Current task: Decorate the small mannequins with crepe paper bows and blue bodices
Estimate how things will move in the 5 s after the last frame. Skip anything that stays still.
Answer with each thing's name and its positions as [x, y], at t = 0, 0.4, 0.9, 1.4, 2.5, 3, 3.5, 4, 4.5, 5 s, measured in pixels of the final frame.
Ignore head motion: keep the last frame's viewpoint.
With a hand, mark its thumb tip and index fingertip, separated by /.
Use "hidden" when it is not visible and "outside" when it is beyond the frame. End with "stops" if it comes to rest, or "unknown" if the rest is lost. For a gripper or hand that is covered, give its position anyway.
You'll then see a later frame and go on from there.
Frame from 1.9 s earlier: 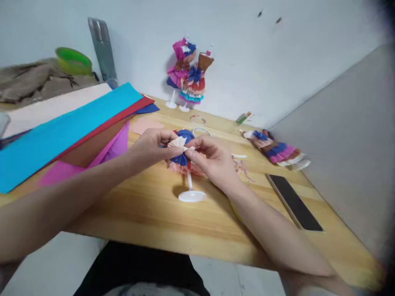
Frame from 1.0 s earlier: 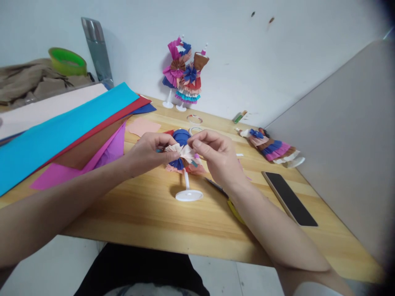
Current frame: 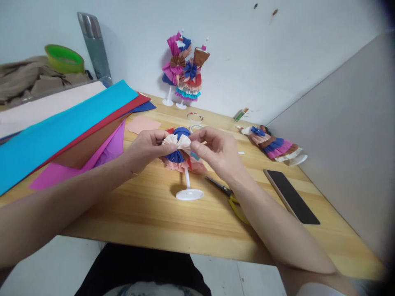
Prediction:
pleated multicolour crepe paper bow: [177, 148] [177, 148] [180, 140] [180, 142] [179, 145] [177, 149] [178, 147] [176, 145] [179, 157] [180, 159]
left hand: [183, 149]/[180, 148] [177, 144]/[175, 150] [177, 139]/[173, 146] [183, 145]/[176, 147] [183, 145]/[179, 151] [182, 158]/[182, 153] [185, 155]/[182, 151] [182, 155]/[179, 150] [186, 171]/[187, 137] [183, 148]/[180, 157]
right hand: [184, 145]/[187, 143] [180, 150]/[191, 157] [184, 145]/[192, 150] [182, 147]/[192, 148] [178, 153]/[182, 157] [177, 156]/[181, 163] [177, 154]/[185, 161] [177, 150]/[182, 164] [176, 153]/[181, 156] [175, 154]/[181, 156]

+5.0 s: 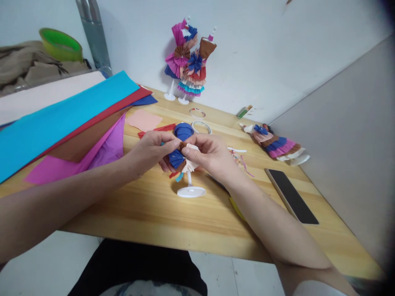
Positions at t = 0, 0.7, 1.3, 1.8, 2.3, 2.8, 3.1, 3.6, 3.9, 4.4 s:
pleated multicolour crepe paper bow: [183, 155] [183, 153] [180, 141] [181, 139] [180, 147] [184, 162] stops
left hand: [186, 144]/[183, 153] [189, 162]/[186, 152] [186, 147]/[178, 140] [188, 151]/[183, 140] [187, 156]/[181, 154] [189, 170]/[184, 168] [190, 171]/[186, 171] [190, 169]/[182, 170] [190, 171]/[186, 170] [191, 174]/[188, 173]
right hand: [179, 149]/[184, 152] [179, 146]/[188, 151] [179, 150]/[182, 141] [182, 146]/[186, 144] [182, 148]/[189, 149] [189, 156]/[192, 159] [199, 147]/[196, 150] [195, 161]/[197, 166] [192, 159]/[196, 162] [195, 159]/[196, 158]

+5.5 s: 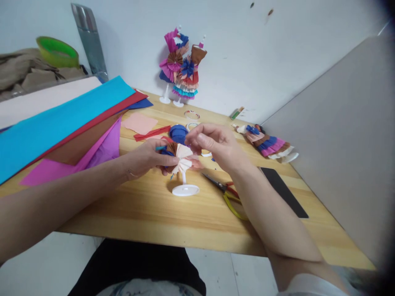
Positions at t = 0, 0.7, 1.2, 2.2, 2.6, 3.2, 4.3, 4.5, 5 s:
pleated multicolour crepe paper bow: [178, 158] [172, 144] [172, 146] [175, 147] [175, 147] [180, 140] [173, 143] stops
left hand: [183, 163]/[176, 164] [177, 146]/[174, 149] [179, 147]/[177, 147] [176, 150]/[173, 155] [179, 151]/[180, 152] unknown
right hand: [194, 135]/[190, 142] [175, 160]/[179, 164] [169, 157]/[174, 157] [171, 155]/[176, 156] [173, 154]/[178, 154] [182, 147]/[185, 149] [178, 153]/[184, 156] [179, 151]/[186, 156] [180, 147]/[181, 152]

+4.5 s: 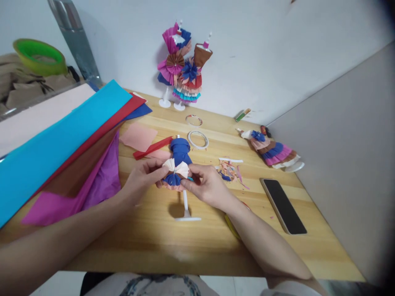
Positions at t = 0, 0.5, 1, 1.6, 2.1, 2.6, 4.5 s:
pleated multicolour crepe paper bow: [175, 172] [175, 171] [167, 130] [180, 146] [179, 148] [179, 148] [182, 148]
left hand: [172, 168]/[172, 173] [180, 172]/[176, 175] [164, 131]/[164, 133] [182, 148]/[177, 152] [182, 148]/[174, 151] [177, 148]/[172, 149] [176, 144]/[170, 146]
right hand: [181, 181]/[189, 185] [183, 179]/[183, 180] [211, 153]/[212, 155] [191, 143]/[196, 154] [185, 148]/[189, 152] [194, 142]/[196, 144] [187, 148]/[192, 156]

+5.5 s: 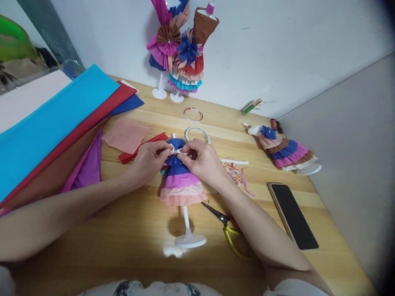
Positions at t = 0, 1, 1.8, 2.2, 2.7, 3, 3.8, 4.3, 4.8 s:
left hand: [173, 151]/[175, 151] [176, 158]/[177, 154] [170, 154]/[172, 154] [172, 159]/[172, 160] [171, 158]/[171, 154] [171, 155]/[175, 153] [172, 156]/[175, 156] [171, 155]/[176, 155] [175, 161]/[181, 156]
right hand: [179, 154]/[182, 156] [180, 158]/[178, 156] [186, 154]/[184, 154] [182, 160]/[180, 155] [182, 155]/[183, 152] [180, 157]/[177, 150] [182, 154]/[179, 151] [191, 145]/[183, 142] [181, 146]/[180, 148]

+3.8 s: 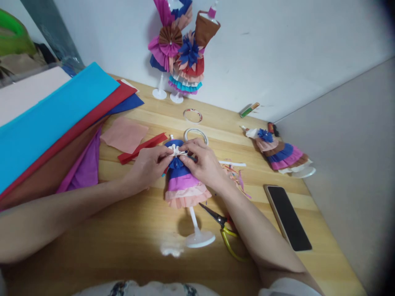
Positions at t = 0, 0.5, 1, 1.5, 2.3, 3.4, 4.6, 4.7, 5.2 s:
left hand: [172, 157]/[174, 157] [170, 156]/[175, 156] [174, 162]/[180, 157] stops
right hand: [181, 155]/[178, 152] [191, 146]/[182, 144] [180, 147]/[179, 149] [175, 145]/[179, 147] [175, 147]/[176, 149] [176, 145]/[177, 146] [184, 146]/[185, 149] [186, 153]/[186, 157] [189, 157]/[185, 161]

